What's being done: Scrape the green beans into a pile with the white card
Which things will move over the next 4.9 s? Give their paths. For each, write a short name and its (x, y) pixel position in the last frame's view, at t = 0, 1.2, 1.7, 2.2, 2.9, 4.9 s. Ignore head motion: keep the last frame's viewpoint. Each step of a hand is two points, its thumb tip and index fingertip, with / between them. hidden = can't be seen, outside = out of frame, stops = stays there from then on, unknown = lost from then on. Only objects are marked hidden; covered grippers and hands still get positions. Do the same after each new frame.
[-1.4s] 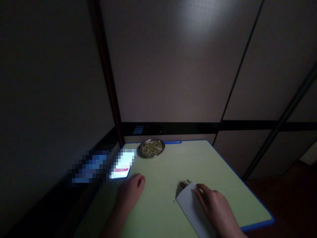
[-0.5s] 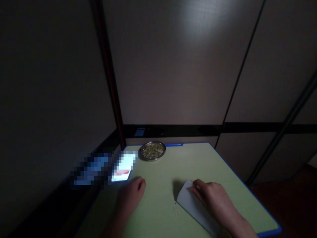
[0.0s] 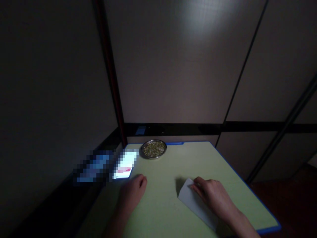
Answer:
white card: (195, 202) (177, 209) (165, 211) (155, 217) (144, 230) (148, 234)
left hand: (145, 179)/(143, 186) (139, 176)/(137, 184) (119, 195)/(117, 206) (111, 203)/(108, 219) (110, 201)/(108, 215) (109, 205)/(108, 217)
right hand: (194, 186)/(196, 188) (177, 190)/(181, 193) (166, 190)/(170, 191) (153, 195)/(158, 196) (136, 212)/(144, 207) (138, 215)/(146, 210)

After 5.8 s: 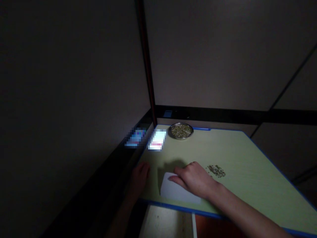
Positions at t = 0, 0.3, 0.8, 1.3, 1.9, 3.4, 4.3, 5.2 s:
white card: (177, 189) (177, 198) (220, 162) (237, 169) (219, 168) (227, 166) (233, 177) (223, 179)
loose pile of green beans: (216, 171) (216, 171) (216, 171) (216, 171) (211, 168) (222, 169) (226, 168) (234, 169)
right hand: (172, 178)/(178, 178) (170, 188)/(178, 187) (224, 152)/(226, 156) (239, 155)/(240, 158) (226, 156)/(225, 160) (231, 154)/(234, 159) (232, 163)/(237, 167) (220, 170)/(227, 170)

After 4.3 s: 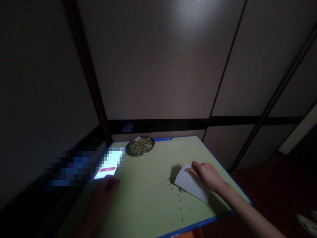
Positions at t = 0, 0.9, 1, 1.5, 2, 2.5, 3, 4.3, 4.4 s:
white card: (191, 184) (183, 189) (181, 190) (178, 197) (179, 214) (179, 213) (178, 217) (177, 174) (182, 171)
right hand: (188, 170)/(194, 172) (179, 181)/(186, 178) (178, 183)/(184, 180) (176, 188)/(181, 187) (173, 200)/(180, 198) (173, 196)/(178, 195) (171, 197)/(177, 197) (181, 158)/(180, 160) (185, 156)/(185, 159)

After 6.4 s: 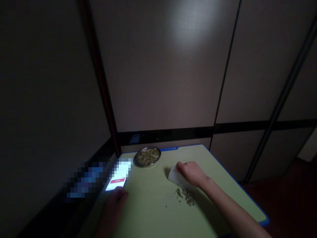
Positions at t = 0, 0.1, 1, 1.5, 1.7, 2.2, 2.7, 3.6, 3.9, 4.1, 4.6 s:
white card: (180, 178) (180, 179) (177, 180) (175, 177) (173, 177) (182, 180) (195, 183) (190, 172) (208, 180) (203, 184) (205, 189)
right hand: (178, 169)/(181, 170) (178, 169)/(181, 170) (179, 177)/(178, 172) (178, 178)/(176, 172) (178, 181)/(174, 173) (184, 173)/(182, 167) (196, 173)/(195, 170) (202, 173)/(194, 172) (215, 179)/(213, 183) (211, 185)/(207, 188) (212, 186)/(209, 186)

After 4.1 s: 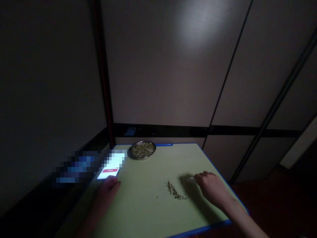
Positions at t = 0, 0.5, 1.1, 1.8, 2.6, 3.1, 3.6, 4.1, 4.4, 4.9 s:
white card: (193, 180) (195, 184) (196, 195) (192, 196) (191, 176) (186, 167) (185, 174) (189, 185) (196, 188) (197, 190)
right hand: (201, 181)/(197, 184) (202, 182)/(199, 182) (199, 183)/(194, 172) (195, 184)/(191, 173) (193, 166)/(190, 160) (185, 158)/(188, 158) (180, 164)/(186, 165) (183, 174)/(189, 174) (191, 175)/(197, 177) (192, 178)/(198, 180)

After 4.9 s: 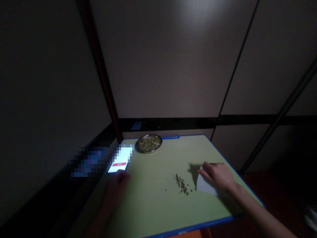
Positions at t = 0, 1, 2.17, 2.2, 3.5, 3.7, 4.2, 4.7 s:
white card: (207, 183) (195, 192) (197, 181) (197, 181) (194, 204) (194, 203) (180, 197) (183, 210)
right hand: (201, 171)/(207, 172) (188, 182)/(196, 181) (190, 168)/(197, 169) (190, 168)/(197, 170) (183, 187)/(191, 187) (183, 186)/(191, 185) (171, 184)/(180, 182) (170, 194)/(178, 189)

